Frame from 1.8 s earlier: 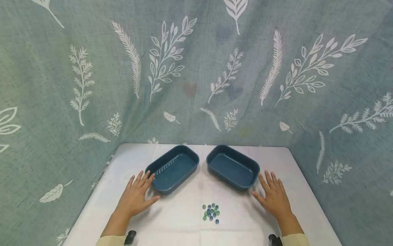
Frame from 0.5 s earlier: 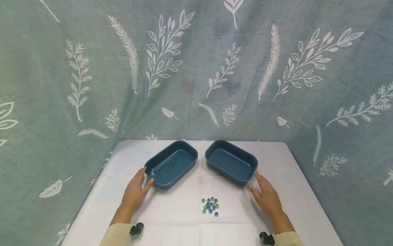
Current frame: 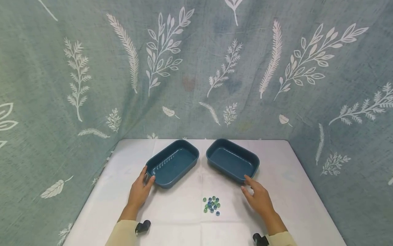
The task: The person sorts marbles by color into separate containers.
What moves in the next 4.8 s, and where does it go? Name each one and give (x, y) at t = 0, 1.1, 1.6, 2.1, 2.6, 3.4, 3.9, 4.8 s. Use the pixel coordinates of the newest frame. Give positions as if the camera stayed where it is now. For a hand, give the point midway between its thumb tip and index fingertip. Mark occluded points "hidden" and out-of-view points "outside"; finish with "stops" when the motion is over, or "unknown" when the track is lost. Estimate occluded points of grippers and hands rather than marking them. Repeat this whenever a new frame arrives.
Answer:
green glass marble: (219, 205) (219, 205) (219, 205) (218, 205) (219, 204) (228, 189) (233, 172) (233, 159)
right hand: (235, 181) (216, 196) (211, 201) (210, 203) (210, 201) (221, 184) (226, 168) (226, 156)

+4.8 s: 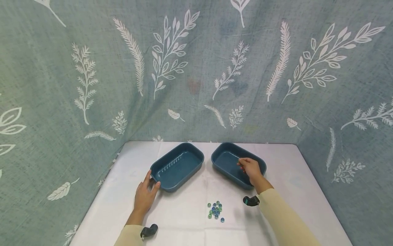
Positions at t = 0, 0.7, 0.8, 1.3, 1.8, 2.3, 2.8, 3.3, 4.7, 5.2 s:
green glass marble: (238, 164) (239, 166) (239, 167) (239, 167) (236, 166) (232, 165) (226, 163) (226, 163) (226, 163) hidden
right hand: (232, 160) (231, 163) (232, 164) (232, 165) (233, 164) (235, 162) (235, 167) (229, 185) (211, 208) (212, 206)

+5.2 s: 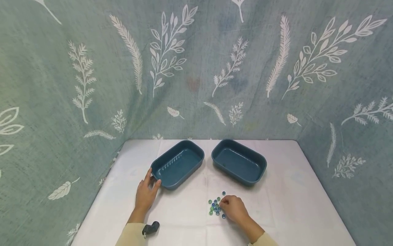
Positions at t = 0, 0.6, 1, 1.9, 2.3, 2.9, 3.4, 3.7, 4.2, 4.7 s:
green glass marble: (220, 205) (224, 201) (226, 197) (238, 171) (239, 164) (237, 161) (237, 165) stops
right hand: (213, 204) (217, 198) (218, 194) (230, 169) (231, 163) (230, 160) (230, 162) stops

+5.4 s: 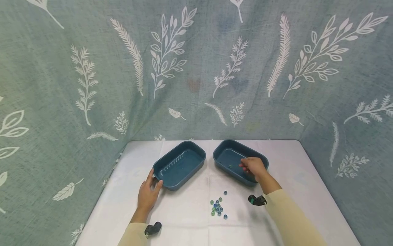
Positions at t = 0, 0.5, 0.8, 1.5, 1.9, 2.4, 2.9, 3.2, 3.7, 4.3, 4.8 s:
green glass marble: (220, 200) (220, 200) (220, 200) (220, 200) (220, 200) (220, 199) (220, 199) (220, 199) (222, 197) (227, 184) (236, 170)
right hand: (234, 161) (232, 171) (228, 180) (218, 193) (214, 195) (212, 196) (212, 198) (213, 197) (214, 193) (220, 181) (228, 170)

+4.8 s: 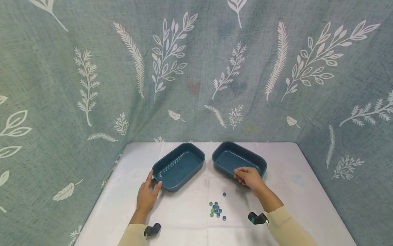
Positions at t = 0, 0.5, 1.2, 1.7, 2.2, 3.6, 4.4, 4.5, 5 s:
green glass marble: (235, 172) (239, 165) (238, 162) (239, 166) (239, 170) (239, 170) (230, 166) (230, 166) hidden
right hand: (227, 171) (231, 164) (231, 160) (232, 164) (232, 167) (232, 167) (235, 163) (235, 163) (233, 173)

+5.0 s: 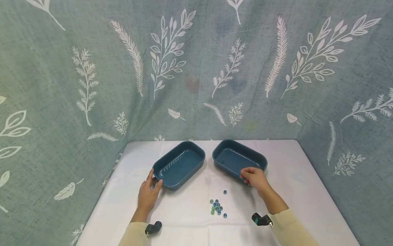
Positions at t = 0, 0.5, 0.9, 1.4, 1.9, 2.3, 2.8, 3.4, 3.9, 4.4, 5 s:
green glass marble: (211, 202) (211, 202) (211, 202) (211, 202) (212, 201) (211, 201) (210, 199) (214, 194) (219, 188) (226, 179) (235, 166)
right hand: (233, 171) (222, 183) (213, 189) (207, 195) (204, 198) (203, 199) (203, 197) (206, 190) (210, 184) (217, 175) (227, 162)

